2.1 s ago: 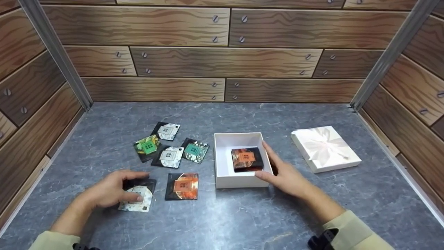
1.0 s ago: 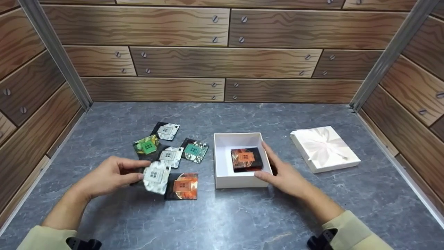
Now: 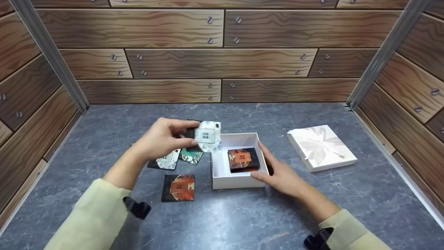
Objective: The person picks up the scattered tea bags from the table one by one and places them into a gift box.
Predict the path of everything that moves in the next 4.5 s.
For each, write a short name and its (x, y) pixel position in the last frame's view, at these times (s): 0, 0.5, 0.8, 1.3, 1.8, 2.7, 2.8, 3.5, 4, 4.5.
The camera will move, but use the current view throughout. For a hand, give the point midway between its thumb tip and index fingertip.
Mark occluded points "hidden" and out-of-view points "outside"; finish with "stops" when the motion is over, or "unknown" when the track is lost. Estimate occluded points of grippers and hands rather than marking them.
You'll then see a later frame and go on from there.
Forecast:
white and black tea bag: (204, 136) (237, 143) (244, 151) (248, 153) (248, 156) (247, 156) stops
left hand: (206, 138) (238, 143) (247, 150) (251, 151) (251, 157) (248, 155) (248, 154) (210, 141) (183, 160) (179, 178)

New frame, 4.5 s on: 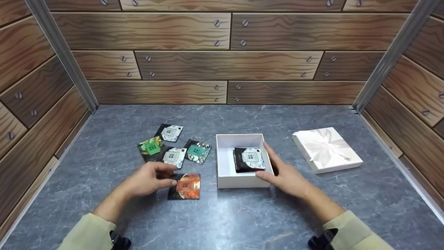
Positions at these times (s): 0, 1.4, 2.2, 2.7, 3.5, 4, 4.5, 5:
orange and black tea bag: (185, 186) (185, 186) (185, 186) (183, 185) (185, 179) (196, 157) (223, 136) (239, 143)
left hand: (185, 177) (188, 185) (187, 186) (185, 186) (186, 179) (195, 159) (221, 138) (239, 143)

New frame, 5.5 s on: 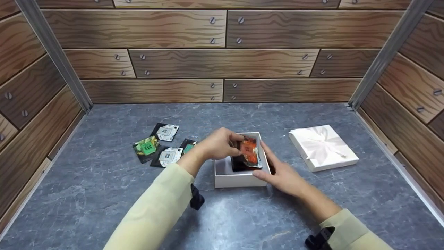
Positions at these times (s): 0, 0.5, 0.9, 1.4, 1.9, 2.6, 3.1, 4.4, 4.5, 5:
left hand: (248, 150) (249, 153) (248, 153) (246, 150) (220, 133) (164, 128) (163, 145) (171, 154) stops

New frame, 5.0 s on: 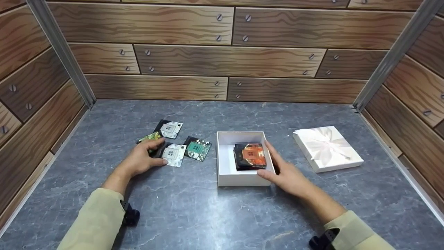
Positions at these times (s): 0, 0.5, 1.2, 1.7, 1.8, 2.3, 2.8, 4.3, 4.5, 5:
white and black tea bag: (171, 154) (170, 154) (172, 150) (175, 139) (179, 137) (216, 133) (241, 143) (252, 153) stops
left hand: (175, 152) (176, 154) (174, 151) (177, 141) (181, 140) (216, 135) (242, 143) (254, 154) (253, 155) (251, 149)

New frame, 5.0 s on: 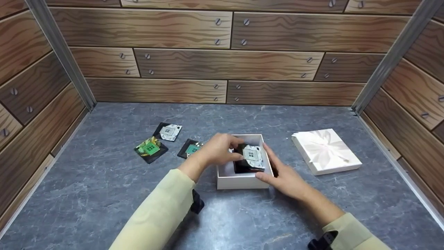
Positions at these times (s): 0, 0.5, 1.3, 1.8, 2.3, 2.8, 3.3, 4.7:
green and yellow tea bag: (151, 149) (151, 149) (151, 149) (151, 149) (151, 148) (150, 148) (149, 148) (149, 164)
left hand: (249, 152) (235, 138) (167, 128) (157, 139) (158, 144) (159, 147) (159, 148) (158, 157)

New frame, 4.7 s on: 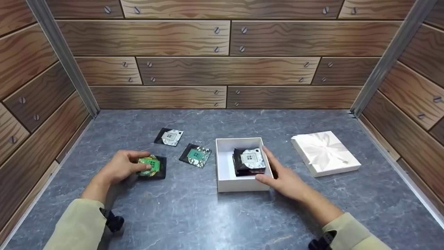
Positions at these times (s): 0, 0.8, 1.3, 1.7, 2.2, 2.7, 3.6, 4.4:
green and yellow tea bag: (151, 167) (170, 146) (206, 134) (231, 138) (241, 146) (249, 153) stops
left hand: (160, 162) (176, 144) (209, 135) (233, 138) (245, 145) (254, 152) (255, 154) (248, 151)

